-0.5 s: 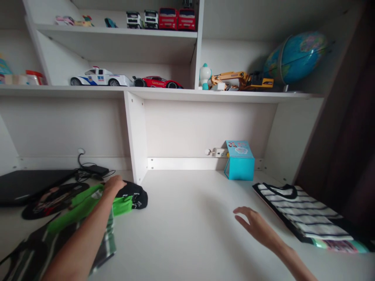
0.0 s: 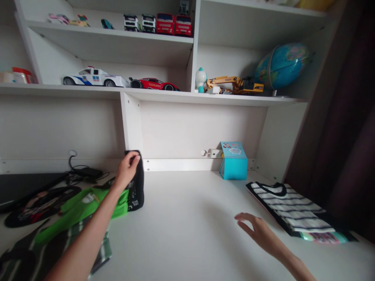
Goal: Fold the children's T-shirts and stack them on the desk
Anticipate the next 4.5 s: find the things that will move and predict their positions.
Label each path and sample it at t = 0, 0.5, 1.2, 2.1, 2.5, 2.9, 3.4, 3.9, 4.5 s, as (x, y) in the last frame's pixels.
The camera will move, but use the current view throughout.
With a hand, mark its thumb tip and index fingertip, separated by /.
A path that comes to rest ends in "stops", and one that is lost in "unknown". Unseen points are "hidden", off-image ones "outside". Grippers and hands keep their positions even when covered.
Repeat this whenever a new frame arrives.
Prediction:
black T-shirt with white lettering: (135, 186) (189, 242) (204, 222) (231, 203) (200, 234) (203, 231) (196, 224) (197, 224) (199, 222)
left hand: (139, 160)/(141, 159) (199, 236)/(206, 233) (188, 198)/(187, 201) (172, 162)/(174, 162) (175, 202)/(177, 203) (177, 204)/(185, 192) (163, 180)/(164, 174) (177, 196)/(176, 188) (183, 195)/(178, 187)
right hand: (239, 221)/(234, 218) (242, 242)/(225, 235) (275, 231)/(264, 228) (318, 236)/(304, 220) unknown

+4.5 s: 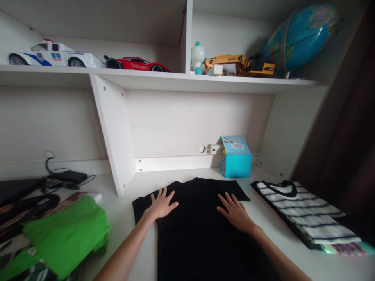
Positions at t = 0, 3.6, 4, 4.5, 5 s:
black T-shirt with white lettering: (198, 231) (223, 230) (221, 232) (220, 235) (207, 239)
left hand: (179, 201)/(174, 191) (199, 197)/(190, 184) (198, 197)/(192, 185) (182, 181)/(182, 177) (181, 181)/(180, 178)
right hand: (218, 208)/(219, 195) outside (240, 190)/(243, 189) (223, 173)/(225, 174) (190, 190)/(191, 188)

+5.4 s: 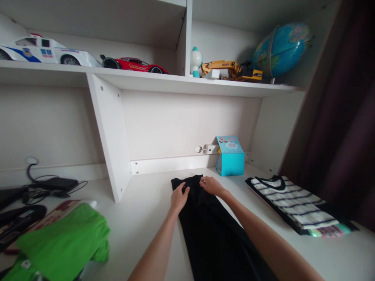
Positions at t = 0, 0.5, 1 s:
black T-shirt with white lettering: (217, 234) (209, 220) (213, 225)
left hand: (188, 188)/(186, 183) (188, 192)/(189, 190) (180, 188)/(180, 183)
right hand: (198, 185)/(201, 186) (200, 178)/(201, 176) (210, 180)/(209, 180)

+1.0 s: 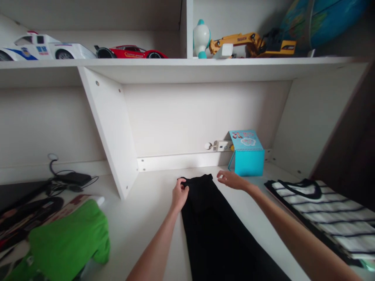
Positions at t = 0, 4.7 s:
black T-shirt with white lettering: (221, 233) (234, 280)
left hand: (186, 188)/(186, 183) (236, 241)/(218, 212)
right hand: (220, 181)/(218, 181) outside

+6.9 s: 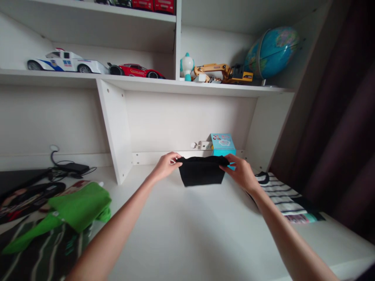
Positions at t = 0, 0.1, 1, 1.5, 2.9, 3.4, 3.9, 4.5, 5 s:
black T-shirt with white lettering: (202, 170) (203, 169) (215, 213) (218, 218) hidden (274, 197) stops
bright green T-shirt with beer mug print: (79, 207) (79, 207) (79, 207) (79, 207) (79, 207) (79, 207) (86, 210) (171, 228) (178, 234)
left hand: (182, 164)/(183, 161) (180, 168)/(182, 166) (189, 201)/(192, 197) (204, 211)/(200, 199) (220, 213)/(225, 206) (149, 195)/(152, 188) (85, 191)/(79, 198) (215, 263)/(218, 260) outside/(237, 258)
right hand: (222, 167)/(220, 162) (226, 178)/(220, 172) (222, 233)/(210, 226) (237, 217)/(235, 215) unknown

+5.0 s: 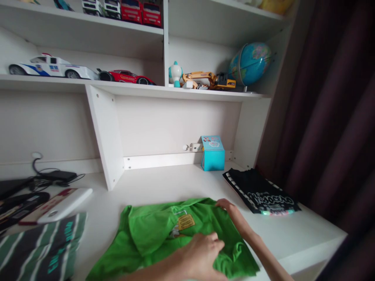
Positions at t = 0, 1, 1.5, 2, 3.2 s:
bright green T-shirt with beer mug print: (170, 236) (174, 201) (177, 203) (183, 180) (183, 203)
left hand: outside/(225, 252) (144, 168)/(147, 170) (145, 139)/(144, 145) (137, 206)/(145, 200) (173, 180)/(171, 174)
right hand: (224, 213)/(216, 209) (242, 208)/(236, 204) (225, 151)/(227, 152) (251, 191)/(245, 186) (197, 200)/(198, 190)

